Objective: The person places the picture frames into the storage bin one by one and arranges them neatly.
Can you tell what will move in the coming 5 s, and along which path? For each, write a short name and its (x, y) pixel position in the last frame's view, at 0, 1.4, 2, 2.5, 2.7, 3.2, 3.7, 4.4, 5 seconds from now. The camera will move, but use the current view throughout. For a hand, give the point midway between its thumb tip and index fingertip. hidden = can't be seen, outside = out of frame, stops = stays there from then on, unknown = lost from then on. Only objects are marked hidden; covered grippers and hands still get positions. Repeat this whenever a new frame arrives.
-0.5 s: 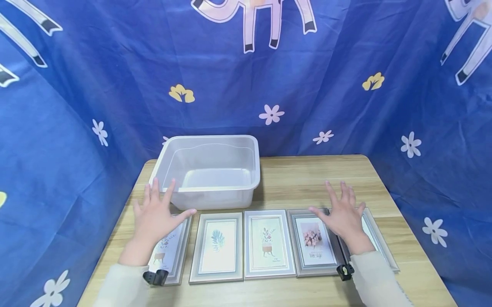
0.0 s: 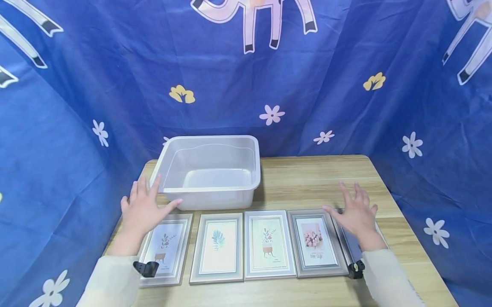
gray picture frame with potted plant print: (356, 243) (356, 243) (356, 243) (356, 243) (356, 243) (361, 237) (362, 237) (365, 239) (368, 236)
left hand: (155, 187) (138, 178) (137, 180) stops
right hand: (322, 193) (352, 201) (358, 207) (356, 210) (357, 211) (355, 212) (356, 212) (358, 213) (363, 208)

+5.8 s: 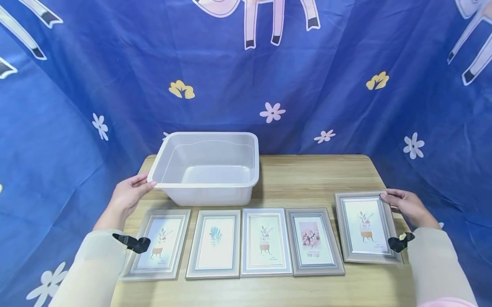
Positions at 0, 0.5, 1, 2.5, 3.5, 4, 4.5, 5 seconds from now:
gray picture frame with potted plant print: (366, 227) (366, 214) (361, 196) (308, 143) (265, 129) (253, 133) (249, 142) (248, 146)
right hand: (370, 194) (375, 182) (374, 170) (325, 137) (273, 123) (258, 126) (247, 135) (242, 144)

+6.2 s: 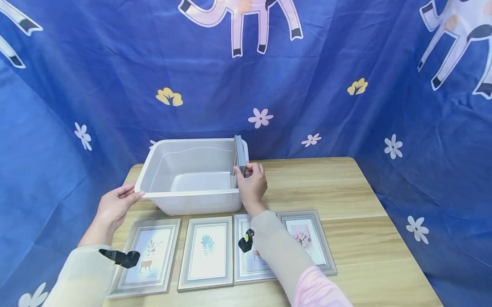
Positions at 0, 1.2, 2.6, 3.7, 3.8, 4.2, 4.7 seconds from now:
right hand: (227, 166) (227, 177) (239, 183) (280, 187) (284, 187) (295, 193) (303, 205)

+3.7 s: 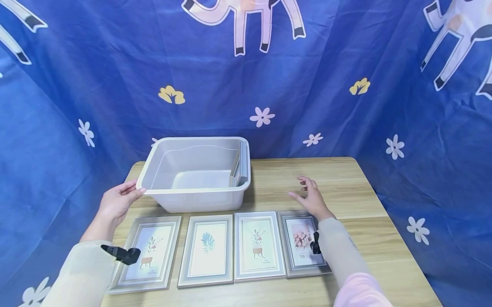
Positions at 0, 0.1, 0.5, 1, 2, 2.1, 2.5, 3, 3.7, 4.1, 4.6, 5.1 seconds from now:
gray picture frame with pink flower print: (303, 243) (303, 243) (303, 243) (303, 243) (304, 241) (304, 241) (304, 241) (304, 239) (308, 231) (310, 225) (309, 218) (307, 206)
right hand: (281, 186) (284, 186) (296, 192) (304, 204) (302, 216) (302, 216) (303, 216) (304, 215) (309, 204) (312, 197) (315, 188) (317, 181)

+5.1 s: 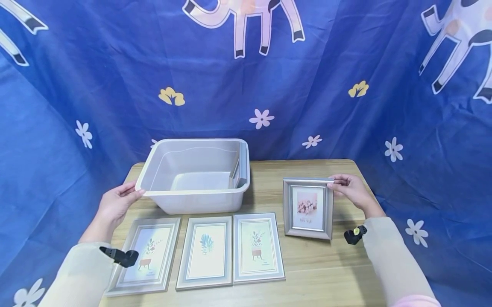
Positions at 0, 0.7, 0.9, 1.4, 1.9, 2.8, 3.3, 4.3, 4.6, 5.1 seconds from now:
gray picture frame with pink flower print: (307, 208) (303, 179) (298, 170) (289, 145) (272, 125) (226, 133) (221, 151) (227, 161) (230, 161) (233, 162)
right hand: (316, 183) (316, 168) (313, 162) (305, 145) (288, 130) (235, 138) (220, 156) (215, 173) (215, 174) (216, 177)

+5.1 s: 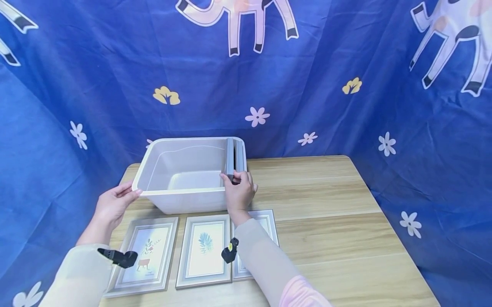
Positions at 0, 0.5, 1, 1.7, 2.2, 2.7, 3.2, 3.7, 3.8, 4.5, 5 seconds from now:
right hand: (213, 175) (214, 177) (215, 177) (217, 177) (221, 180) (238, 187) (251, 197) (258, 210) (258, 212) (257, 218) (257, 217)

